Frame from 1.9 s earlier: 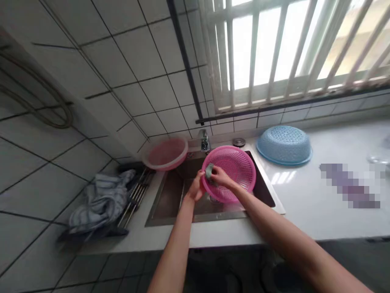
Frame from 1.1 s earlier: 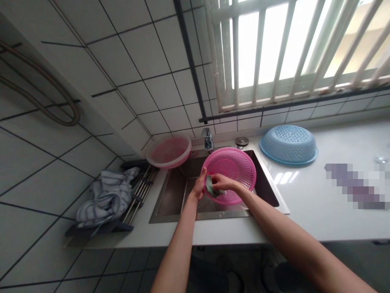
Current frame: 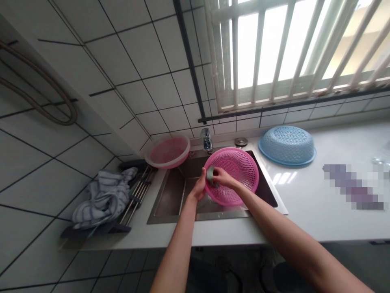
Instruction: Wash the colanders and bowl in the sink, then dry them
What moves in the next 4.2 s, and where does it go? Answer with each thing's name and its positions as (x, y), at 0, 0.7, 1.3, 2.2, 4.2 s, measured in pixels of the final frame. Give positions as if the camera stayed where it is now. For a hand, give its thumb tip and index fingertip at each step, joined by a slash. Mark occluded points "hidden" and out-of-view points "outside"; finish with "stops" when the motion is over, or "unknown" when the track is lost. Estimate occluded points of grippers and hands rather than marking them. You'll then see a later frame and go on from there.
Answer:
green dishcloth: (210, 175) (211, 177) (208, 184) (222, 162) (209, 170)
left hand: (204, 168)/(216, 172) (208, 171)/(210, 169) (200, 167)/(213, 174) (217, 174)/(215, 164) unknown
right hand: (211, 179)/(209, 176) (210, 178)/(208, 177) (210, 190)/(210, 188) (222, 158)/(222, 159) (212, 177)/(207, 173)

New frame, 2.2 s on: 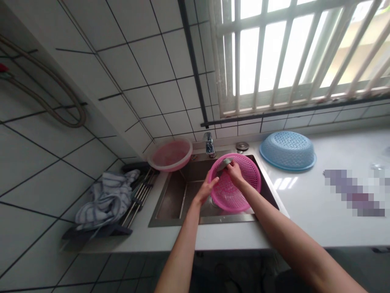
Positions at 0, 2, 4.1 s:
green dishcloth: (224, 165) (211, 173) (219, 165)
right hand: (224, 162)/(224, 162) (214, 180)/(209, 176) (218, 171)/(216, 167)

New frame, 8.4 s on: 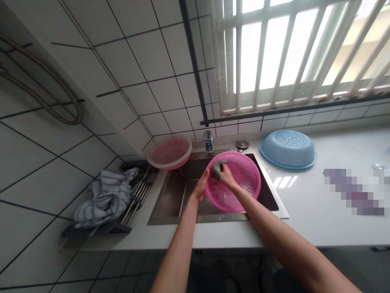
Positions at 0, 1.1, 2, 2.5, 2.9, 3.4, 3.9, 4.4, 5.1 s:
green dishcloth: (217, 171) (214, 173) (209, 184) (210, 189) (211, 175) (217, 169) (218, 169) (218, 169) (216, 172)
right hand: (212, 171)/(213, 168) (209, 174)/(209, 173) (207, 188)/(208, 187) (210, 190)/(210, 190) (210, 178)/(209, 178) (215, 167)/(214, 167) (217, 166)/(216, 166) (217, 165)/(218, 165) (214, 171)/(215, 172)

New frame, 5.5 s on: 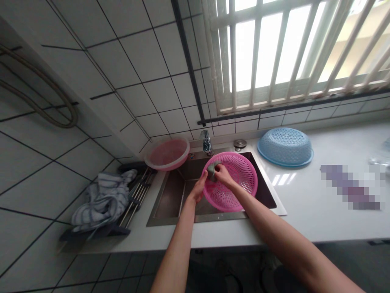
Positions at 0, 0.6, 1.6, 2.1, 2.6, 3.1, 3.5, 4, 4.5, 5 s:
green dishcloth: (212, 172) (215, 169) (215, 171) (216, 169) (215, 171) (214, 172) (209, 177) (207, 184) (207, 184) (211, 174)
right hand: (210, 170)/(210, 171) (214, 167)/(213, 168) (214, 168)/(214, 169) (215, 167)/(215, 167) (214, 170)/(214, 170) (214, 169)/(214, 169) (208, 178)/(209, 178) (207, 189)/(207, 188) (208, 190)/(209, 190) (209, 178)/(210, 178)

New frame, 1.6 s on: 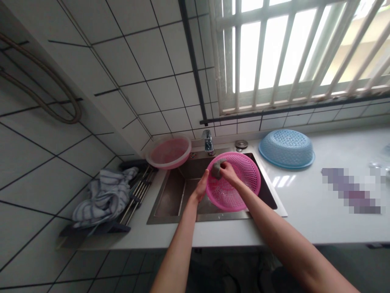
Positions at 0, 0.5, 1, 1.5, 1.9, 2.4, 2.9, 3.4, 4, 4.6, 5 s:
pink plastic colander: (233, 181) (234, 181) (233, 181) (232, 182) (231, 182) (227, 178) (229, 180) (233, 181) (233, 180) (233, 183) (225, 180)
green dishcloth: (217, 170) (218, 169) (217, 170) (215, 171) (211, 177) (208, 183) (208, 184) (212, 174) (214, 171) (226, 165) (227, 168)
left hand: (208, 170)/(217, 172) (209, 169)/(218, 169) (209, 170)/(215, 169) (208, 170)/(216, 170) (207, 170)/(216, 173) (207, 170)/(212, 170) (204, 169)/(215, 174) (207, 170)/(217, 175) (210, 171)/(215, 170) (215, 175)/(215, 167) (208, 171)/(209, 165)
right hand: (216, 168)/(215, 168) (217, 166)/(217, 167) (216, 169)/(215, 169) (216, 169)/(215, 169) (210, 177)/(211, 177) (208, 188)/(208, 187) (210, 189)/(210, 189) (211, 177)/(211, 178) (214, 172)/(214, 171) (225, 168)/(224, 166) unknown

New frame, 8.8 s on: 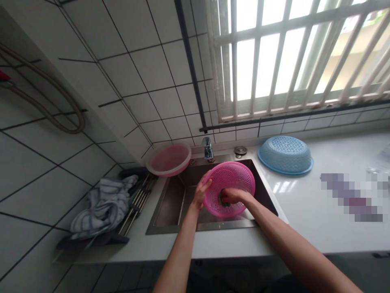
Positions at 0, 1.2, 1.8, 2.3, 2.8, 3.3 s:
green dishcloth: (224, 198) (220, 198) (223, 196) (232, 180) (211, 199) (212, 198)
right hand: (223, 199)/(223, 200) (221, 203)/(220, 201) (224, 201)/(225, 202) (232, 183)/(232, 181) (214, 203)/(213, 203) (209, 194)/(208, 192)

